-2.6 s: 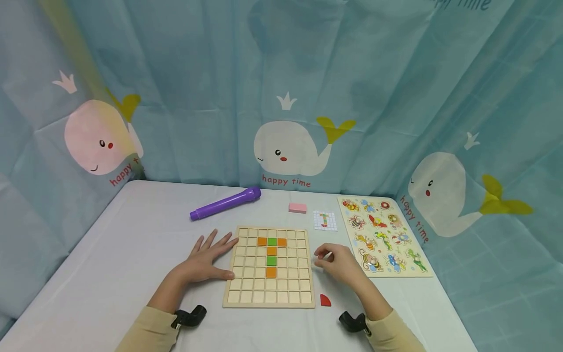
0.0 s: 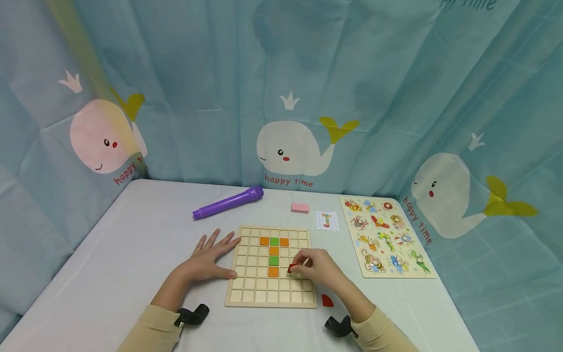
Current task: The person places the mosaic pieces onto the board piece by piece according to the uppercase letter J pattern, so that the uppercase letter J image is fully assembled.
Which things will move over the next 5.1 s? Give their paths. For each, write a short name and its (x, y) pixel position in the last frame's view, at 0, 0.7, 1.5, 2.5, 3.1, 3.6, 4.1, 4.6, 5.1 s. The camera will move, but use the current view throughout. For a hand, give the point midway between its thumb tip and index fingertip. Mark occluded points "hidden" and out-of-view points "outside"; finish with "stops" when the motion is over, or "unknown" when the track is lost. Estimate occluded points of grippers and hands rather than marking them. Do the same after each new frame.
red quarter-circle mosaic piece: (292, 267) (276, 280) stops
red quarter-circle mosaic piece: (327, 301) (327, 301) (327, 301) (327, 301) (327, 301) (325, 297) (321, 290) (312, 269) (292, 261)
right hand: (286, 271) (270, 282) (266, 284) (298, 277) (317, 285) (321, 301) (317, 297) (304, 278) (281, 268)

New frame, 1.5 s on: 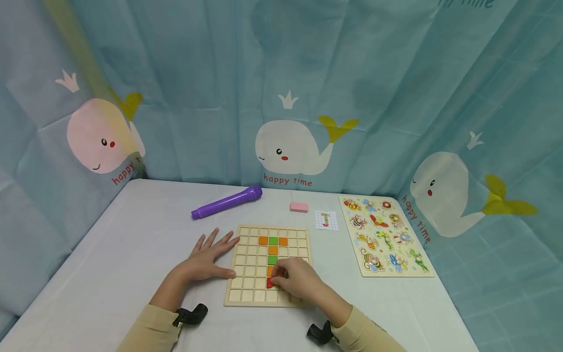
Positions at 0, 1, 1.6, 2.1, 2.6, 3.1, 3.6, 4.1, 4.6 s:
red quarter-circle mosaic piece: (326, 300) (326, 300) (326, 300) (324, 296) (320, 289) (311, 268) (291, 261) (275, 264) (260, 281)
right hand: (265, 284) (297, 276) (316, 284) (320, 301) (317, 296) (303, 277) (280, 268) (264, 265) (252, 282)

